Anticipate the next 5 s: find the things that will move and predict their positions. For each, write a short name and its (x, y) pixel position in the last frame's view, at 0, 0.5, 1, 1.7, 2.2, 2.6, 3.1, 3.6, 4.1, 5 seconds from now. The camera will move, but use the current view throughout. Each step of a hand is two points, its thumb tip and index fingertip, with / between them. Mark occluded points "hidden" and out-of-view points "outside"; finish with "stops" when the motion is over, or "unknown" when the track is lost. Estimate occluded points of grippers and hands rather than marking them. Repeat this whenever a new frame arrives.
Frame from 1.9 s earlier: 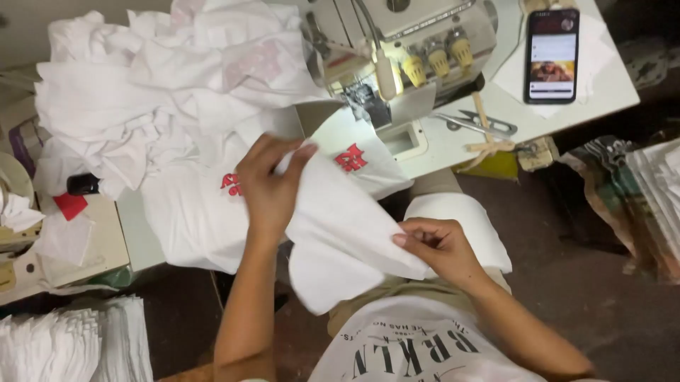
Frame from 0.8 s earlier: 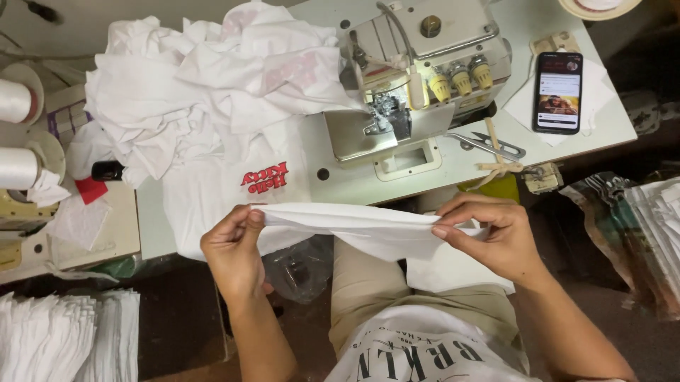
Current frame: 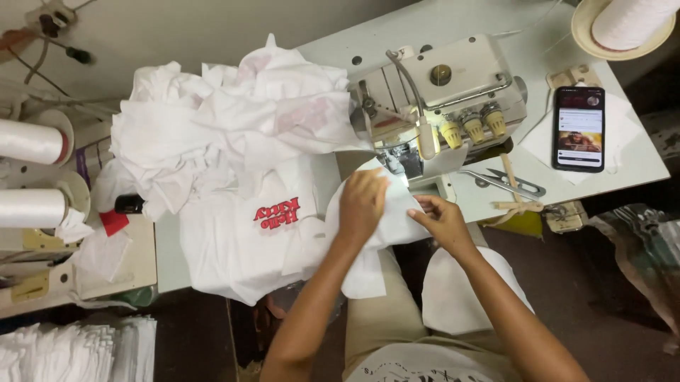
white Hello Kitty printed shirt panel: (335, 239) (327, 246) (370, 232) (317, 210) (305, 176) (321, 181) (300, 122) (294, 114) stops
plain white shirt panel: (377, 223) (374, 222) (374, 219) (322, 205) (308, 171) (323, 181) (297, 129) (287, 136) stops
white Hello Kitty printed shirt panel: (250, 233) (250, 233) (250, 233) (250, 233) (250, 233) (250, 233) (250, 233) (244, 245) (239, 250) (364, 248)
left hand: (388, 180)/(386, 181) (391, 195)/(389, 180) (362, 160)/(360, 154) (384, 191)/(366, 164) (359, 130)/(342, 108) (315, 153)/(290, 151) (272, 118)/(267, 115) (305, 198)/(307, 197) (259, 245)/(257, 239) (388, 188)/(378, 163)
right hand: (407, 214)/(415, 201) (417, 214)/(416, 211) (405, 219)/(408, 217) (410, 234)/(410, 234) (399, 186)/(402, 202) (429, 215)/(431, 230) (399, 241)/(411, 261) (363, 243)/(373, 255) (302, 255)/(292, 237) (421, 247)/(422, 250)

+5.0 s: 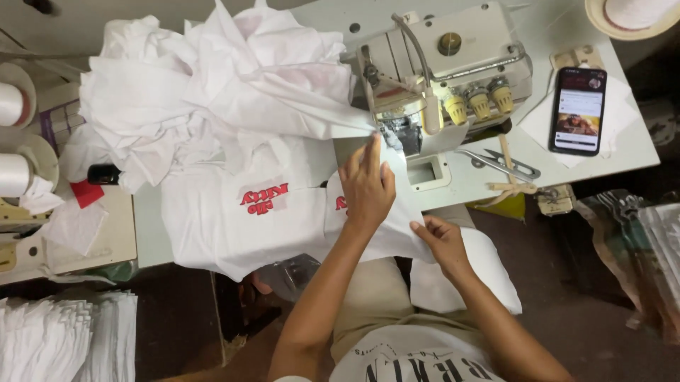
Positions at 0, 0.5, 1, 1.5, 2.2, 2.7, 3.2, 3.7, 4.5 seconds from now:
white Hello Kitty printed shirt panel: (356, 223) (341, 218) (341, 218) (341, 218) (341, 218) (341, 218) (368, 226) (343, 290) (376, 262)
plain white shirt panel: (465, 271) (465, 271) (465, 271) (460, 266) (473, 268) (378, 262) (381, 211) (348, 294) (371, 263)
left hand: (385, 162)/(377, 135) (417, 296)/(417, 290) (421, 298)/(420, 296) (417, 292)/(416, 290) (470, 234)/(465, 229) (381, 165)/(375, 164) (388, 156)/(378, 156) (232, 278)/(242, 284) (247, 239)/(250, 241)
right hand: (413, 224)/(413, 228) (469, 258)/(464, 254) (459, 287)/(457, 283) (451, 300)/(446, 291) (522, 267)/(522, 258) (439, 286)/(434, 275) (412, 209)/(411, 208) (472, 336)/(470, 318) (470, 320)/(480, 309)

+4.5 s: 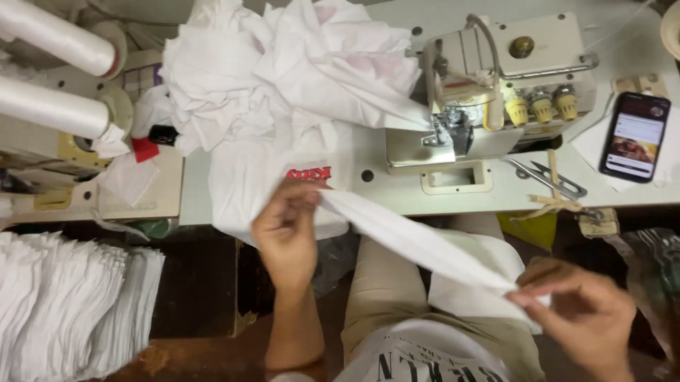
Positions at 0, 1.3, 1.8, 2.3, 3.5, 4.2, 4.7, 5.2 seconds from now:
white Hello Kitty printed shirt panel: (414, 246) (400, 194) (356, 187) (354, 138) (354, 71) stops
plain white shirt panel: (414, 241) (413, 176) (361, 179) (358, 130) (349, 75) (339, 88) stops
white Hello Kitty printed shirt panel: (266, 180) (266, 180) (266, 180) (266, 180) (266, 180) (276, 192) (260, 202) (382, 232)
left hand: (313, 193)/(318, 193) (410, 123)/(405, 107) (392, 164)/(390, 139) (421, 121)/(410, 92) (339, 67)/(334, 32) (349, 158)/(341, 157) (266, 173)/(268, 174) (421, 159)/(421, 137)
right hand: (511, 303)/(523, 292) (435, 181)/(437, 183) (440, 214)/(440, 217) (444, 174)/(441, 183) (457, 214)/(462, 237) (388, 208)/(394, 214) (299, 232)/(300, 234) (437, 230)/(436, 231)

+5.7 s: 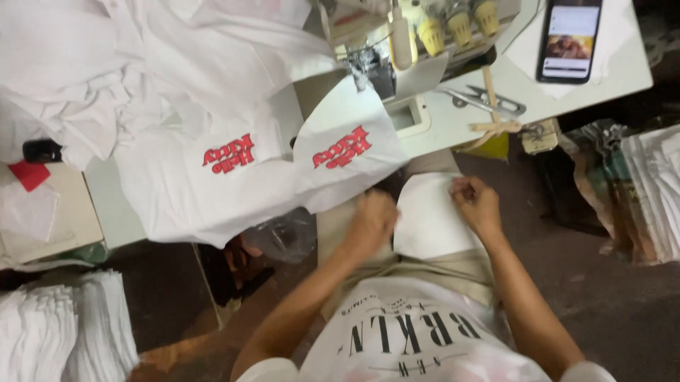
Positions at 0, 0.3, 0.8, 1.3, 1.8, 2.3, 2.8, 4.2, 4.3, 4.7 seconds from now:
white Hello Kitty printed shirt panel: (313, 175) (313, 175) (313, 175) (313, 175) (313, 175) (346, 187) (341, 202) (325, 166) (327, 170) (332, 156)
plain white shirt panel: (436, 215) (436, 215) (445, 213) (458, 210) (354, 198) (354, 171) (347, 194) (342, 149) (349, 151) (334, 137)
left hand: (394, 217)/(394, 219) (406, 248)/(406, 247) (403, 244)/(395, 244) (417, 178)/(428, 173) (353, 95)/(340, 96) (346, 113)/(330, 104) (327, 153)/(319, 153) (361, 117)/(357, 97) (370, 112)/(364, 92) (328, 71)/(315, 50)
right hand: (454, 193)/(457, 186) (464, 217)/(462, 210) (436, 249)/(433, 241) (516, 201)/(514, 194) (410, 210)/(408, 201) (393, 164)/(393, 160) (406, 203)/(400, 198) (384, 140)/(384, 137) (396, 135)/(398, 131) (370, 151)/(376, 145)

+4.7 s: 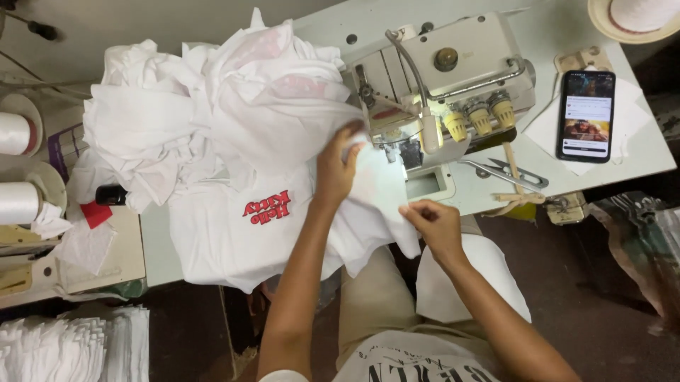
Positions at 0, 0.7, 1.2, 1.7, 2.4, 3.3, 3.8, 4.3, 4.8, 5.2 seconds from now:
white Hello Kitty printed shirt panel: (363, 212) (313, 188) (299, 153) (291, 162) (291, 94) stops
plain white shirt panel: (367, 196) (313, 183) (298, 147) (286, 162) (290, 131) stops
white Hello Kitty printed shirt panel: (239, 228) (239, 228) (239, 228) (239, 228) (237, 227) (226, 258) (362, 233) (339, 222) stops
left hand: (365, 140)/(355, 123) (378, 170)/(364, 140) (347, 110)/(325, 88) (256, 145)/(238, 141) (305, 186)/(294, 181) (226, 214)/(224, 217) (384, 174)/(379, 155) (426, 307)/(423, 307) (422, 305)/(421, 302) (449, 283)/(453, 281)
right hand: (400, 210)/(404, 205) (406, 218)/(405, 219) (401, 185)/(399, 195) (446, 220)/(444, 231) (394, 247)/(396, 252) (284, 273)/(284, 270) (421, 240)/(421, 242) (479, 260)/(477, 254) (467, 306)/(462, 296) (457, 316)/(459, 295)

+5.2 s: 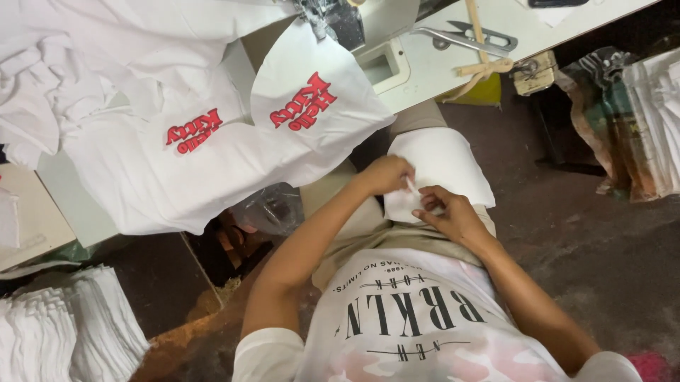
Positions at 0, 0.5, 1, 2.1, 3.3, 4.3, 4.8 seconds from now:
white Hello Kitty printed shirt panel: (282, 138) (282, 138) (324, 145) (278, 200) (308, 123) (223, 91) (242, 63)
plain white shirt panel: (438, 173) (378, 212) (321, 154) (244, 228) (306, 99) (214, 81) (229, 54)
left hand: (410, 185)/(414, 182) (309, 176)/(312, 178) (304, 35)/(287, 37) (70, 249)/(112, 242) (289, 42)/(276, 23) (284, 17)/outside (208, 21)/(184, 9)
right hand: (419, 216)/(420, 195) (446, 218)/(438, 209) (380, 126)/(381, 119) (383, 220)/(392, 220) (350, 112)/(351, 108) (336, 77)/(342, 86) (350, 69)/(363, 82)

